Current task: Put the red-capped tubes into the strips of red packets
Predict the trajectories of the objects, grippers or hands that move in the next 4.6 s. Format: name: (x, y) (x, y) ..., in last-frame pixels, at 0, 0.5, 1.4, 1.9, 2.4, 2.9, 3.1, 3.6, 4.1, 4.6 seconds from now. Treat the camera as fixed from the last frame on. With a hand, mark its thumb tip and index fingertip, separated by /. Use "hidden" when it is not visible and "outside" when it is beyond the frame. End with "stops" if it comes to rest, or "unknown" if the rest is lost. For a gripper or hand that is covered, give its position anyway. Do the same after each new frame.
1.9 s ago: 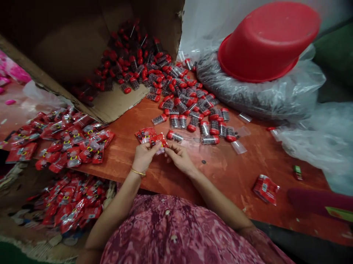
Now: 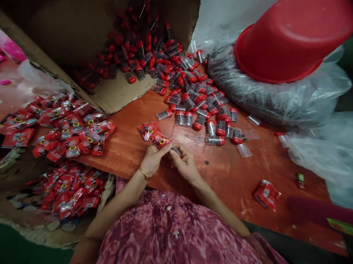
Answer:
red-capped tube: (199, 122) (199, 122) (194, 127) (180, 143) (182, 140) (185, 137) (185, 137) (182, 140) (184, 159) (178, 151)
red printed packet: hidden hidden (151, 131) (153, 130) (159, 126) (168, 132) (162, 141) (161, 141) (167, 144) (165, 140)
left hand: (173, 144)/(173, 144) (172, 140)/(172, 142) (72, 175)/(68, 173) (152, 131)/(154, 128) (165, 132)/(167, 126) (171, 137)/(167, 143) (170, 144)/(162, 154) (161, 137)/(159, 141) (166, 140)/(164, 144) (166, 138)/(165, 140)
right hand: (171, 150)/(169, 150) (167, 151)/(168, 151) (190, 131)/(193, 122) (179, 142)/(180, 134) (167, 131)/(163, 136) (172, 139)/(171, 145) (171, 142)/(172, 154) (186, 141)/(178, 135) (185, 157)/(179, 157) (178, 152)/(174, 152)

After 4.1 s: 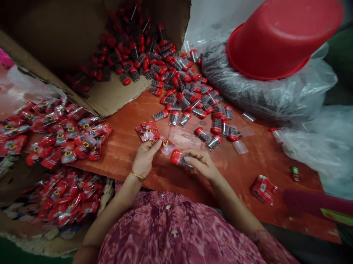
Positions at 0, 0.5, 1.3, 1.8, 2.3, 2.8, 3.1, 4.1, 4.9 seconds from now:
red-capped tube: (181, 159) (176, 151) (171, 144) (150, 145) hidden hidden hidden hidden hidden
red-capped tube: (202, 135) (202, 135) (202, 135) (202, 135) (183, 135) (180, 137) (177, 139) (182, 137) (174, 150)
red printed packet: (165, 145) (162, 141) (159, 137) (150, 146) hidden hidden hidden hidden hidden
red printed packet: hidden hidden hidden (149, 131) (149, 131) (151, 130) (150, 131) (160, 140) (161, 140)
left hand: (164, 141)/(162, 145) (164, 139)/(162, 142) (171, 142)/(170, 139) (162, 150)/(162, 148) unknown
right hand: (183, 158)/(177, 158) (175, 153)/(172, 153) (170, 148)/(169, 147) (162, 150)/(169, 151) (181, 138)/(183, 130) (176, 140)/(180, 130) (173, 142)/(172, 134) (185, 139)/(187, 134) (182, 152)/(182, 150)

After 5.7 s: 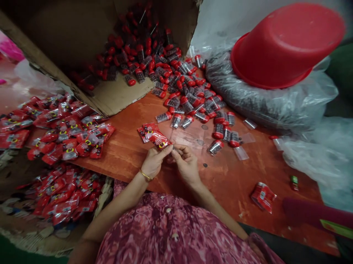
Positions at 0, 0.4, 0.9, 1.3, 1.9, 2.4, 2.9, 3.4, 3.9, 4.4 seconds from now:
red-capped tube: (163, 143) (150, 146) hidden hidden hidden hidden hidden hidden hidden hidden
red-capped tube: (215, 147) (215, 147) (182, 139) (176, 138) (177, 138) (179, 139) (182, 149) (184, 148) (184, 142) (184, 140)
red printed packet: (160, 140) (146, 146) hidden hidden hidden hidden hidden hidden hidden hidden
red printed packet: hidden (152, 132) (152, 132) (154, 131) (172, 135) (163, 138) (169, 137) (174, 137) (178, 133) (177, 134)
left hand: (173, 145)/(173, 143) (158, 150)/(158, 147) (111, 156)/(117, 155) (152, 132)/(153, 129) (171, 136)/(171, 138) (165, 133)/(162, 140) (172, 134)/(169, 139) (181, 142)/(175, 141) (183, 138)/(179, 143) (183, 141)/(182, 145)
right hand: (173, 152)/(174, 148) (180, 150)/(180, 147) (183, 142)/(184, 132) (177, 144)/(178, 136) (175, 138)/(177, 148) (175, 143)/(182, 137) (184, 152)/(183, 152) (183, 149)/(183, 148) (187, 143)/(186, 142) (181, 146)/(182, 144)

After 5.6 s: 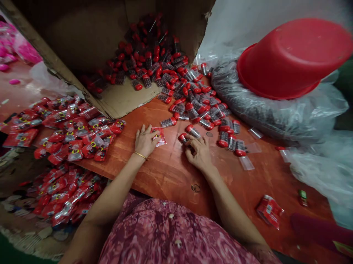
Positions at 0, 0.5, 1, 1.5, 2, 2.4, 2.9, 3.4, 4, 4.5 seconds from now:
red-capped tube: (185, 139) (192, 139) (189, 136) (183, 145) (181, 152) (181, 148) (184, 144) (177, 137) (124, 137) (124, 137)
red printed packet: (158, 136) (170, 138) (172, 134) (170, 139) (174, 141) (173, 136) (174, 134) (174, 134) (124, 137) (124, 137)
left hand: (161, 138)/(161, 132) (168, 136)/(168, 133) (172, 134)/(173, 135) (174, 135)/(171, 142) (174, 133)/(173, 139) (180, 139)/(176, 138) (184, 139)/(182, 139) (185, 141)/(183, 145) (141, 130)/(147, 134) (171, 137)/(171, 138)
right hand: (186, 147)/(184, 144) (194, 143)/(193, 137) (177, 137)/(180, 136) (185, 138)/(179, 143) (177, 157)/(181, 140) (176, 153)/(180, 140) (179, 146)/(183, 138) (180, 146)/(181, 146) (191, 135)/(194, 129) (185, 142)/(185, 138)

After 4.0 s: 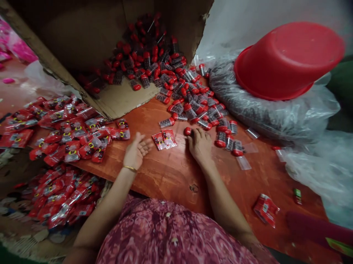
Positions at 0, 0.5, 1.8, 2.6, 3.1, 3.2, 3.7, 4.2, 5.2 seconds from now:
red-capped tube: (190, 132) (189, 137) (192, 146) (182, 149) (181, 147) (180, 147) (177, 148) (174, 144) (114, 138)
red printed packet: (167, 139) (169, 138) (171, 139) (174, 139) (172, 137) (170, 135) (167, 139) (166, 138) (114, 138)
left hand: (139, 131)/(146, 135) (169, 137)/(169, 138) (170, 134)/(169, 138) (174, 135)/(172, 138) (179, 140)/(174, 139) (178, 140)/(172, 138) (179, 141)/(176, 140) (177, 137)/(175, 139) (169, 146)/(170, 143)
right hand: (189, 136)/(192, 129) (183, 142)/(183, 138) (193, 151)/(195, 147) (189, 153)/(181, 148) (186, 153)/(179, 143) (181, 153)/(180, 140) (177, 153)/(179, 141) (175, 150)/(177, 140) (173, 146)/(169, 146)

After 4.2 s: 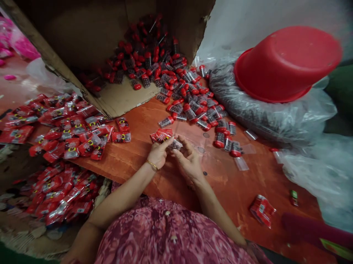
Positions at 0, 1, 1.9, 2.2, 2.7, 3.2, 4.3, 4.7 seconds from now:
red-capped tube: (172, 143) (113, 137) stops
red-capped tube: (166, 122) (166, 122) (166, 122) (165, 123) (192, 132) (182, 154) (181, 156) (182, 153)
red printed packet: (165, 137) (113, 137) stops
red printed packet: hidden (165, 140) (159, 132) (156, 130) (165, 135) (167, 137) (171, 139) (172, 139)
left hand: (176, 137)/(174, 138) (168, 146)/(169, 143) (163, 133)/(163, 140) (159, 130)/(156, 135) (168, 131)/(166, 137) (172, 133)/(169, 138) (172, 138)/(172, 147) (180, 146)/(178, 146)
right hand: (173, 149)/(175, 140) (172, 145)/(168, 146) (168, 132)/(168, 143) (161, 122)/(166, 120) (190, 136)/(196, 130) (183, 158)/(179, 154) (181, 157)/(178, 154) (181, 154)/(179, 150)

